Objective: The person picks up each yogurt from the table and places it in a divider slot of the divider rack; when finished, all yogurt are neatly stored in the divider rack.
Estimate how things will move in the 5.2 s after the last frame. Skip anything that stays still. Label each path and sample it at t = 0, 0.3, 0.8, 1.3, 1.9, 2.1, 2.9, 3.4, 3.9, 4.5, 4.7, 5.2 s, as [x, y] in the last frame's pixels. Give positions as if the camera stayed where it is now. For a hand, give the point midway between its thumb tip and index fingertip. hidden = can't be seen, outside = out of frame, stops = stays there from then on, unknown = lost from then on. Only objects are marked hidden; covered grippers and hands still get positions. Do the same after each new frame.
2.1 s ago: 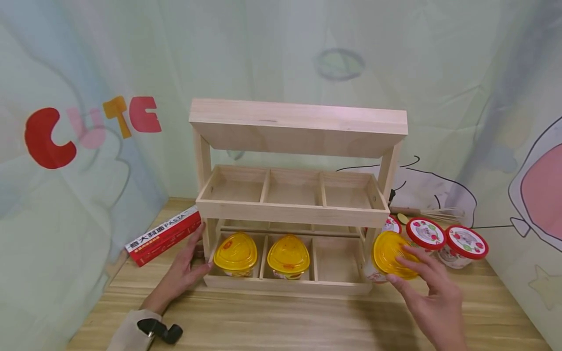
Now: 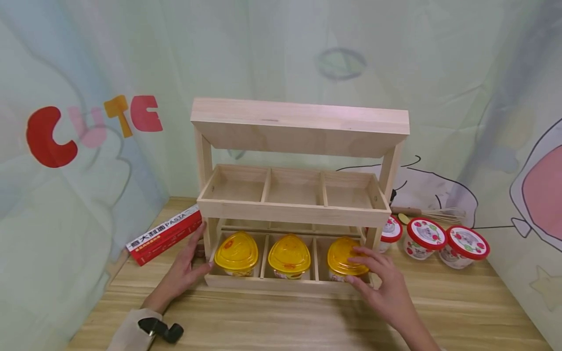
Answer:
strawberry yogurt cup with red lid: [390, 233] [390, 233] [390, 233] [390, 233] [390, 233] [390, 233] [390, 233] [389, 233] [394, 225] [409, 205] [417, 201] [430, 190]
right hand: [336, 267] [341, 266] [358, 259] [377, 247] [377, 237] [375, 235] [369, 234] [369, 232] [378, 225] [397, 207] [405, 202] [422, 193]

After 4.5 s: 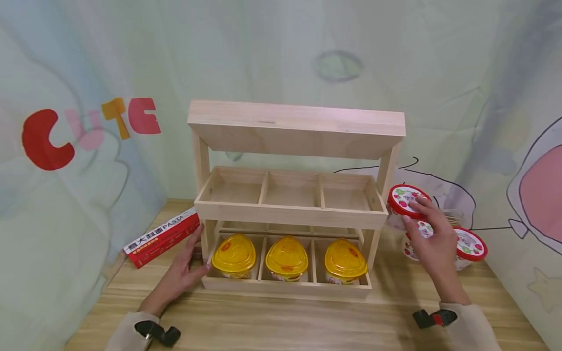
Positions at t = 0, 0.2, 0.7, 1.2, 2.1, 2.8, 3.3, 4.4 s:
strawberry yogurt cup with red lid: [406, 207] [413, 203] [426, 191] [423, 186] [375, 180] [340, 173] [318, 170] [265, 173]
right hand: [395, 208] [403, 203] [419, 194] [420, 191] [376, 183] [341, 175] [319, 172] [266, 172]

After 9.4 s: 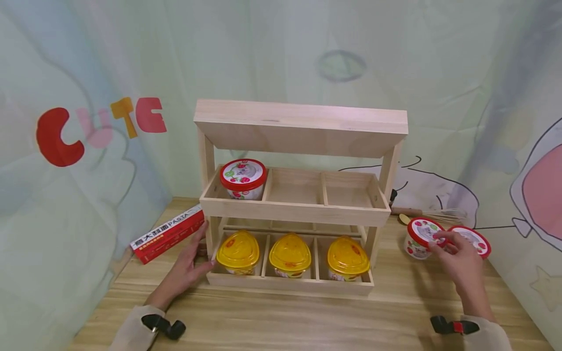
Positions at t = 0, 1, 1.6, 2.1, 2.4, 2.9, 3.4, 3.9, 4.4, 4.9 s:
strawberry yogurt cup with red lid: [423, 238] [422, 234] [419, 230] [423, 214] [426, 206] [438, 189] [415, 173] [382, 169] [349, 169] [322, 169]
right hand: [421, 237] [411, 233] [411, 230] [416, 216] [420, 209] [433, 194] [415, 181] [382, 174] [348, 173] [320, 174]

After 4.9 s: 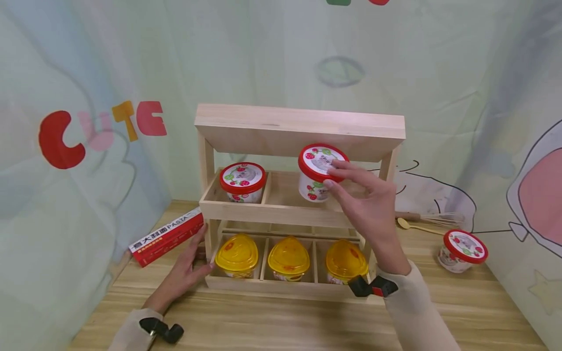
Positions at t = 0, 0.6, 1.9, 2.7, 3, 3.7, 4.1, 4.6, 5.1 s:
strawberry yogurt cup with red lid: [321, 173] [296, 180] [294, 186] stops
strawberry yogurt cup with red lid: [462, 251] [462, 251] [462, 251] [462, 251] [462, 251] [460, 250] [461, 251] [464, 241] [472, 223]
right hand: [318, 177] [289, 187] [375, 189] [435, 217] [449, 228] [448, 241] [447, 243] [451, 232] [455, 213]

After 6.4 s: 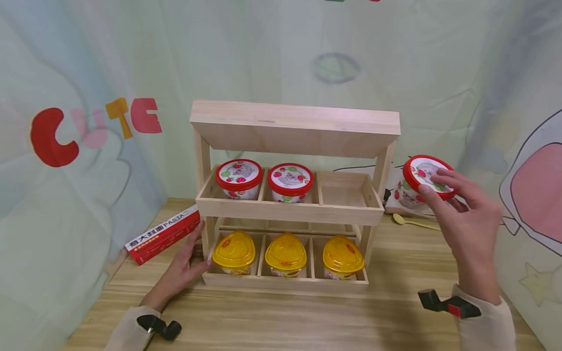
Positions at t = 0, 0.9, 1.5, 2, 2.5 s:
strawberry yogurt cup with red lid: [424, 182] [376, 176] [350, 182] stops
right hand: [416, 179] [368, 172] [339, 183] [337, 186] [346, 193]

